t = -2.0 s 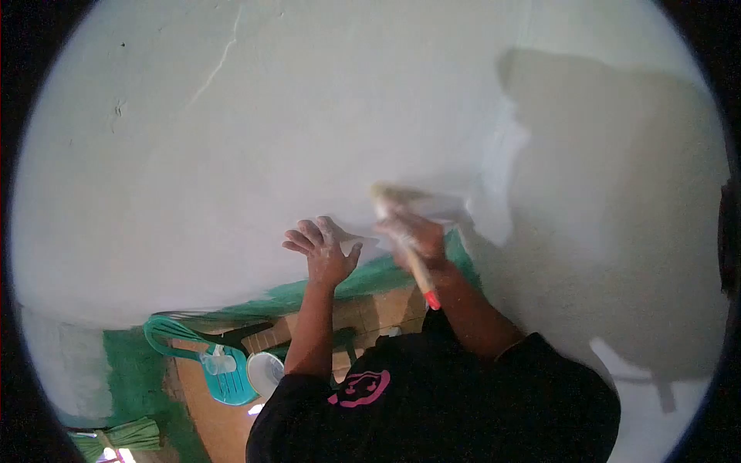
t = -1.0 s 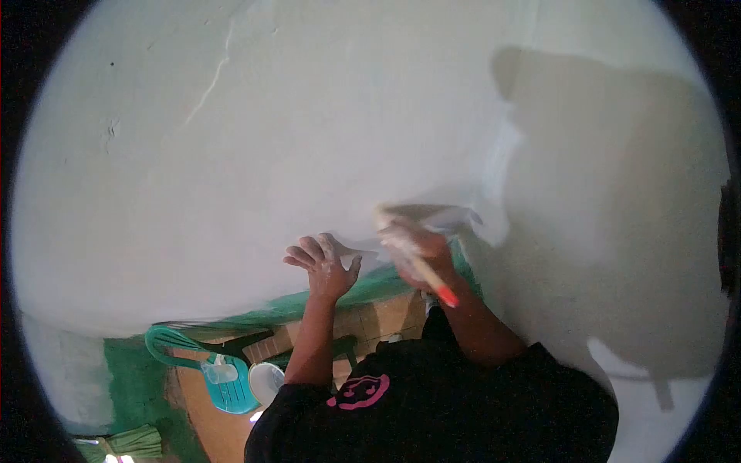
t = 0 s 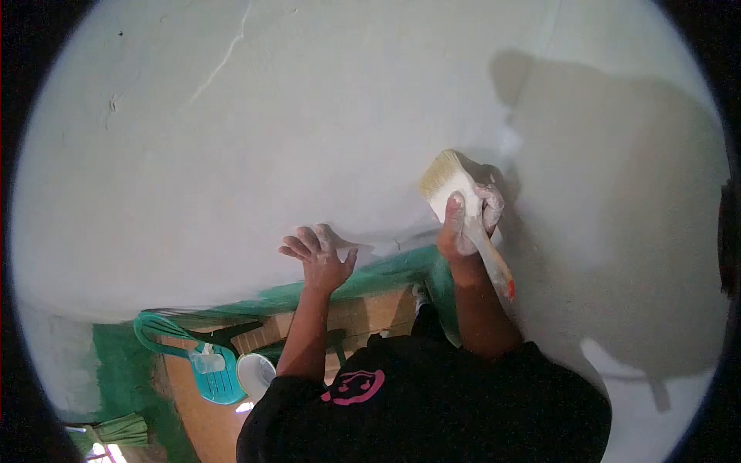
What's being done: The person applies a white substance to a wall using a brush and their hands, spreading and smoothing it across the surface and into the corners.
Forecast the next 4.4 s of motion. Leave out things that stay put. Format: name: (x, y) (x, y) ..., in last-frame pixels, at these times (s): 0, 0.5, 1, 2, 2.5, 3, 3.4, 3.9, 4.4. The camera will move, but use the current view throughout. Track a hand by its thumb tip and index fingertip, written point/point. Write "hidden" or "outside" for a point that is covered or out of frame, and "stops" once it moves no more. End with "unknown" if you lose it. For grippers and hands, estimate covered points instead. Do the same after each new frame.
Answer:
wide paintbrush with red-tipped handle: (465, 212) (431, 250) (426, 236) (406, 252) (420, 236) (400, 263) (450, 238) (438, 139) (460, 129)
left hand: (351, 249)/(316, 224) (352, 248)/(317, 224) (352, 248)/(314, 224) (352, 248)/(316, 224) (352, 252)/(313, 226) (315, 228)/(259, 209) (243, 217)/(206, 196) (242, 212)/(209, 191) (238, 208)/(212, 188)
right hand: (450, 200)/(470, 186) (419, 244)/(418, 244) (408, 244)/(416, 238) (396, 256)/(397, 252) (403, 228)/(402, 230) (390, 262)/(390, 260) (454, 246)/(453, 238) (428, 156)/(430, 124) (385, 146)/(380, 117)

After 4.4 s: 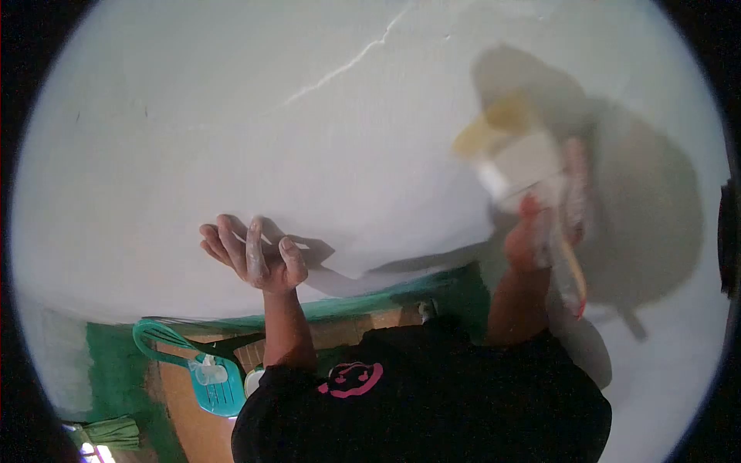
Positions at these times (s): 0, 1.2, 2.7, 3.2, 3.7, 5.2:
wide paintbrush with red-tipped handle: (536, 189) (489, 239) (448, 238) (373, 262) (345, 260) outside
left hand: (284, 239)/(255, 215) (281, 217)/(221, 170) (287, 211)/(313, 143) (223, 211)/(227, 157) (212, 214)/(212, 163) (228, 195)/(209, 133)
right hand: (461, 193)/(462, 165) (474, 212)/(471, 182) (444, 177)/(439, 143) (372, 224)/(344, 215) (284, 212)/(242, 171) (347, 11)/outside

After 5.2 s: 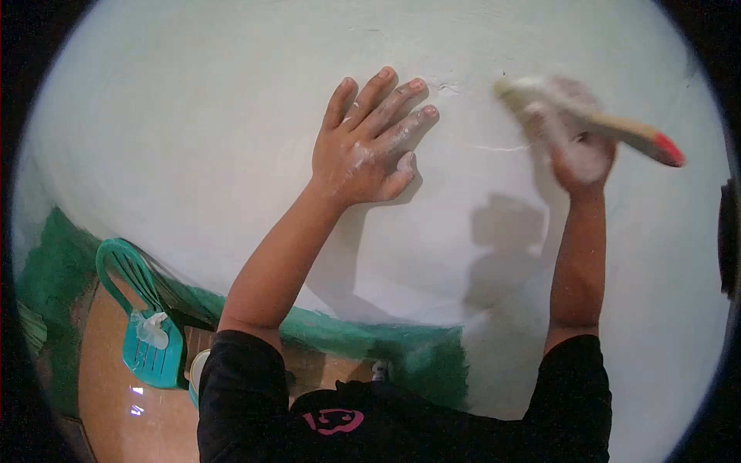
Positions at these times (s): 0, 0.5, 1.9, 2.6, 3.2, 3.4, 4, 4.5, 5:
wide paintbrush with red-tipped handle: (575, 112) (611, 167) (559, 239) (482, 279) (455, 301) (458, 281) (445, 304) (441, 302) (482, 278)
left hand: (401, 156)/(433, 116) (397, 153)/(426, 112) (407, 143)/(416, 109) (397, 154)/(401, 117) (403, 155)/(405, 115) (402, 158)/(404, 119) (408, 160)/(409, 117) (400, 166)/(397, 124) (401, 168)/(403, 128)
right hand: (530, 119)/(537, 96) (571, 149)/(596, 135) (539, 221)/(556, 216) (473, 263)/(488, 257) (446, 288)/(438, 293) (447, 271)/(439, 276) (426, 305)/(431, 297) (432, 288)/(422, 294) (475, 266)/(468, 262)

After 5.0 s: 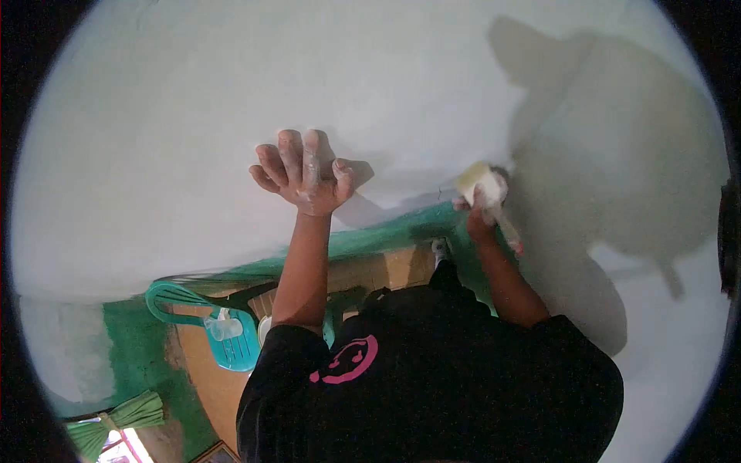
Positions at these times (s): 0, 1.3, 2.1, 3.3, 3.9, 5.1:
wide paintbrush with red-tipped handle: (490, 200) (464, 184) (463, 165) (435, 84) (372, 154) (319, 162)
left hand: (338, 163)/(312, 129) (348, 153)/(322, 119) (347, 145)/(332, 113) (356, 162)/(333, 133) (363, 181)/(313, 152) (321, 152)/(327, 145)
right hand: (478, 191)/(471, 185) (454, 169)/(453, 156) (438, 152)/(437, 142) (381, 101)/(378, 77) (385, 157)/(357, 139) (449, 96)/(452, 84)

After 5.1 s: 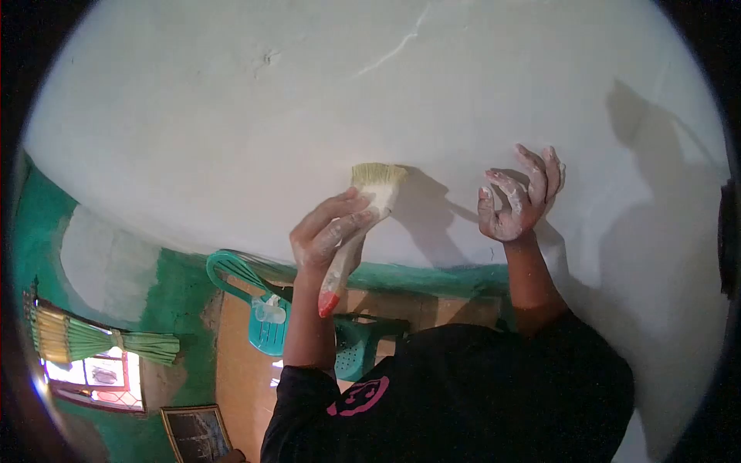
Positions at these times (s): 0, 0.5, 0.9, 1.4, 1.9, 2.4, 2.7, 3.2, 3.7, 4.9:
wide paintbrush with red-tipped handle: (360, 223) (316, 201) (369, 231) (385, 241) (386, 248) (368, 236) (393, 259) (394, 258) (403, 254) (406, 230)
left hand: (365, 215)/(368, 214) (337, 194)/(340, 187) (378, 224)/(388, 222) (398, 235)/(407, 234) (398, 241)/(403, 237) (384, 221)/(389, 217) (399, 238)/(417, 239) (403, 243)/(416, 236) (408, 241)/(422, 231) (412, 227)/(440, 211)
right hand: (487, 186)/(491, 176) (491, 189)/(494, 174) (486, 196)/(497, 164) (478, 208)/(497, 167) (478, 212)/(502, 168) (478, 214)/(502, 169) (479, 215)/(501, 170) (495, 216)/(525, 176) (525, 194)/(527, 169) (522, 201)/(524, 177)

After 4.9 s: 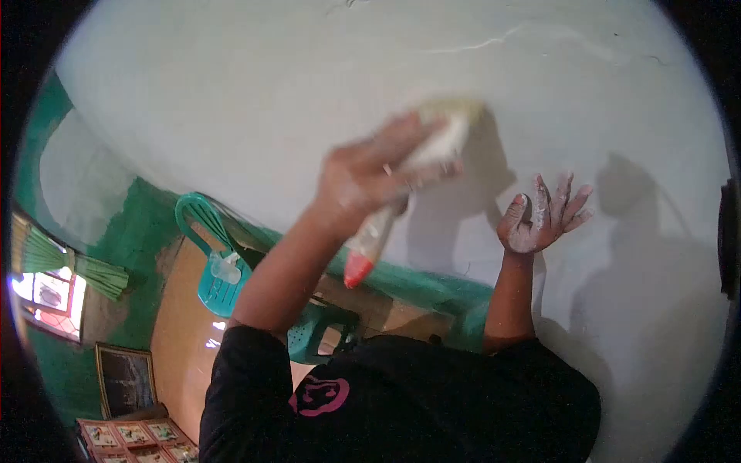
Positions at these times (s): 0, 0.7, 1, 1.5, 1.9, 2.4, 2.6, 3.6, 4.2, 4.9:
wide paintbrush with red-tipped handle: (411, 179) (391, 136) (420, 207) (377, 155) (319, 101) (385, 202) (293, 60) (404, 201) (376, 153) (328, 100)
left hand: (416, 180)/(452, 167) (403, 136)/(429, 129) (427, 202)/(452, 200) (383, 158)/(408, 151) (353, 70)/(371, 81) (396, 176)/(415, 183) (346, 33)/(346, 4) (397, 188)/(448, 170) (375, 137)/(422, 121) (355, 80)/(375, 53)
right hand: (524, 194)/(531, 173) (524, 196)/(528, 175) (508, 193)/(497, 177) (462, 193)/(452, 196) (453, 207)/(444, 207) stops

